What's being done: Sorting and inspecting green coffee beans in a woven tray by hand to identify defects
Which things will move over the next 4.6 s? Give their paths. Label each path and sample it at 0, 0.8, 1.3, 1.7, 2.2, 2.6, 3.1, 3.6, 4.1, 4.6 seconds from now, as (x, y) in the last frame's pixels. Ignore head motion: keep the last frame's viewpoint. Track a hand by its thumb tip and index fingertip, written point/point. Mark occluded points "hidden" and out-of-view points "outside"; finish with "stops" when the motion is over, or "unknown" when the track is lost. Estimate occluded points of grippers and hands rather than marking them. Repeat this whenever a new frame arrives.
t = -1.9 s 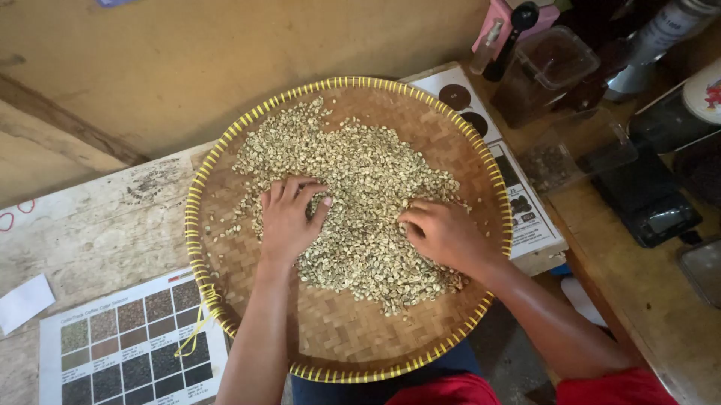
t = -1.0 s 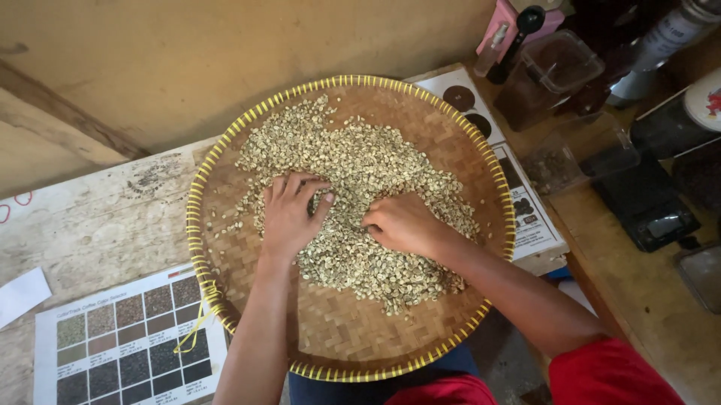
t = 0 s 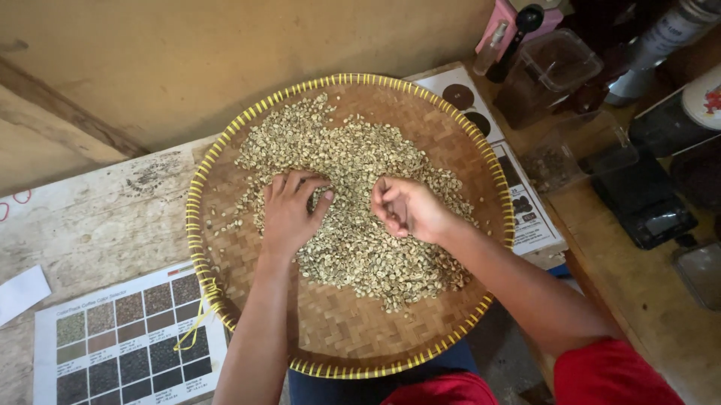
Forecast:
right hand: (384, 194)/(380, 197) (370, 230)/(370, 238) (364, 225)/(366, 228) (379, 192)/(378, 207) (371, 233)/(371, 234) (373, 233)/(373, 230) (366, 229)/(371, 230) (367, 208)/(368, 215) (376, 215)/(364, 224) (554, 113)/(547, 140)

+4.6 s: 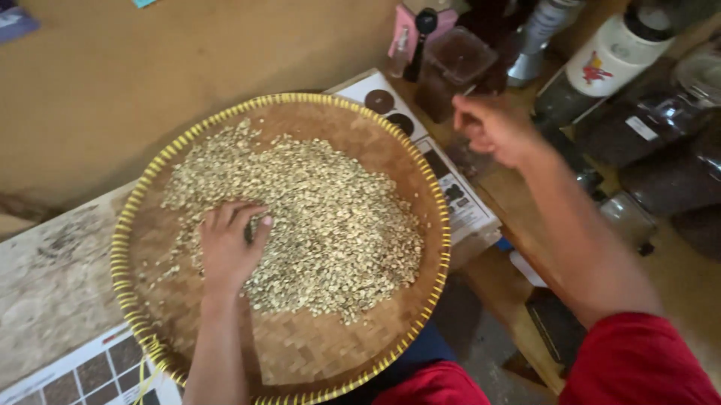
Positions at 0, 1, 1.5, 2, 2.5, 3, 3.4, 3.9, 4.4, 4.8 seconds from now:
pile of green coffee beans: (300, 219) (300, 219) (291, 208) (291, 205) (291, 207) (293, 211) (291, 211) (291, 207) stops
left hand: (268, 219)/(266, 210) (254, 214)/(250, 206) (188, 215)/(210, 203) (164, 221)/(189, 205) (203, 211)/(204, 200) (186, 208)/(202, 179) (161, 226)/(189, 195) stops
right hand: (455, 99)/(456, 125) (355, 271)/(344, 255) (275, 261)/(269, 249) (211, 310)/(212, 291) (258, 236)/(253, 219) (292, 182)/(290, 159) (257, 225)/(245, 213) (250, 240)/(246, 242) (253, 264)/(251, 259) (264, 269)/(240, 245)

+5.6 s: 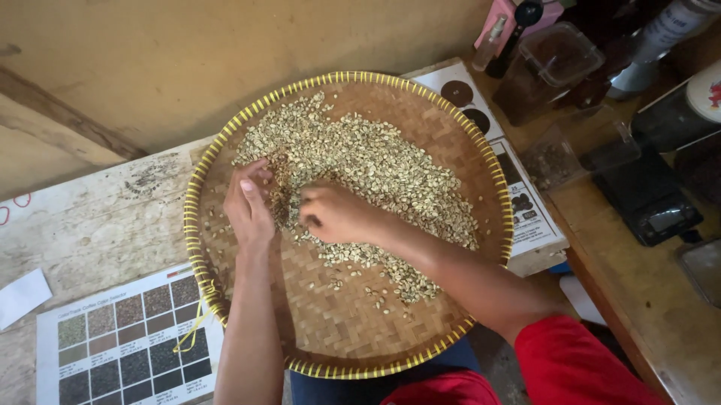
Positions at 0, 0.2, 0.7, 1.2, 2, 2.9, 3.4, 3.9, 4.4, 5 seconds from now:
left hand: (241, 181)/(266, 163) (239, 181)/(264, 163) (239, 182)/(264, 162) (240, 181)/(263, 161) (238, 180)/(262, 159) (235, 179)/(260, 159) (237, 177)/(261, 159) (249, 176)/(272, 158) (387, 220)/(382, 190) (332, 202)/(333, 176)
right hand: (311, 221)/(309, 227) (311, 233)/(307, 228) (320, 234)/(303, 218) (302, 230)/(295, 228) (295, 231)/(290, 225) (297, 233)/(295, 230) (309, 172)/(310, 180) (340, 225)/(341, 229) (389, 203)/(385, 192) (428, 182)/(427, 177)

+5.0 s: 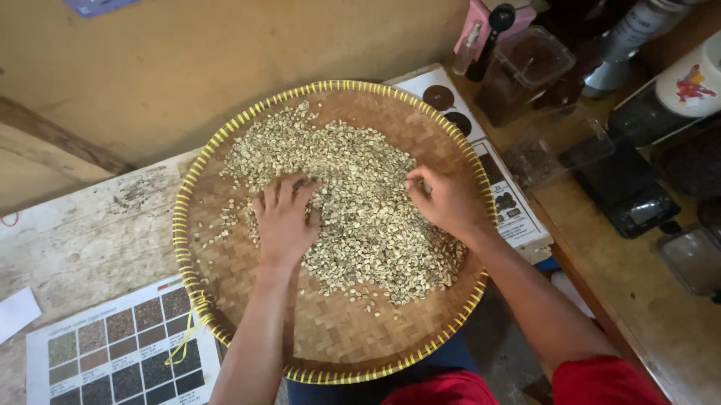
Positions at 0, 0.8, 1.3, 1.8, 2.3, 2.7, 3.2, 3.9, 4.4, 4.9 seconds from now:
left hand: (319, 210)/(319, 185) (333, 219)/(342, 200) (373, 233)/(367, 203) (319, 204)/(320, 187) (289, 189)/(281, 177) (296, 187)/(283, 170) (300, 188)/(285, 168) (311, 192)/(313, 173) (263, 186)/(251, 172) (147, 222)/(202, 207)
right hand: (411, 187)/(410, 182) (393, 211)/(395, 201) (399, 202)/(397, 196) (400, 202)/(394, 194) (405, 163)/(406, 163) (385, 186)/(378, 180) (325, 219)/(322, 205) (331, 187)/(327, 177) (331, 198)/(330, 190) (235, 246)/(241, 249)

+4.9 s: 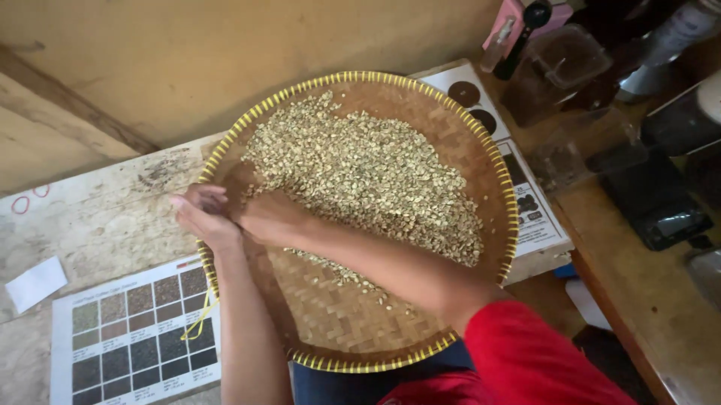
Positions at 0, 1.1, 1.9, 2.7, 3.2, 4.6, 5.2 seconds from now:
left hand: (171, 200)/(223, 190) (150, 214)/(195, 198) (230, 168)/(258, 176) (330, 180)/(321, 160) (339, 182)/(331, 162) (248, 176)/(269, 156) (253, 173)/(273, 157)
right hand: (252, 230)/(258, 233) (236, 215)/(229, 209) (382, 194)/(383, 201) (608, 111)/(590, 132) (508, 168)/(507, 156) (289, 266)/(284, 241) (368, 156)/(364, 152)

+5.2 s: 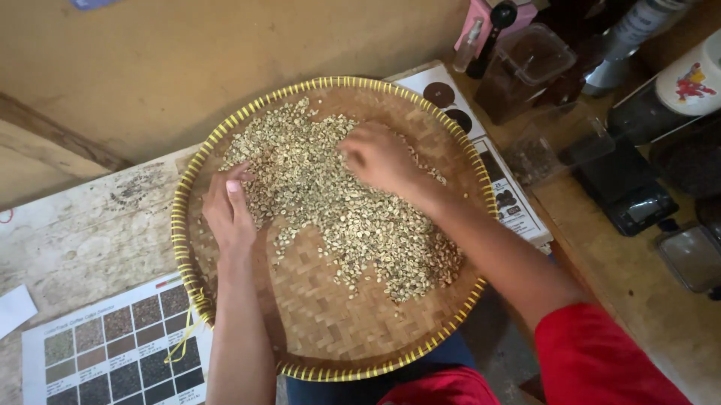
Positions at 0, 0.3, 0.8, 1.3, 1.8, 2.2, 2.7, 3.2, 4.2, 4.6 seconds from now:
left hand: (228, 183)/(249, 165) (232, 183)/(251, 164) (262, 176)/(262, 158) (269, 177)/(269, 160) (280, 181)/(273, 159) stops
right hand: (345, 159)/(342, 156) (350, 154)/(346, 141) (380, 176)/(375, 151) (387, 206)/(375, 180) (423, 244)/(401, 222) (376, 227)/(367, 221) (330, 220)/(335, 220) (327, 211)/(331, 216) (340, 254)/(332, 263) (343, 249)/(339, 260)

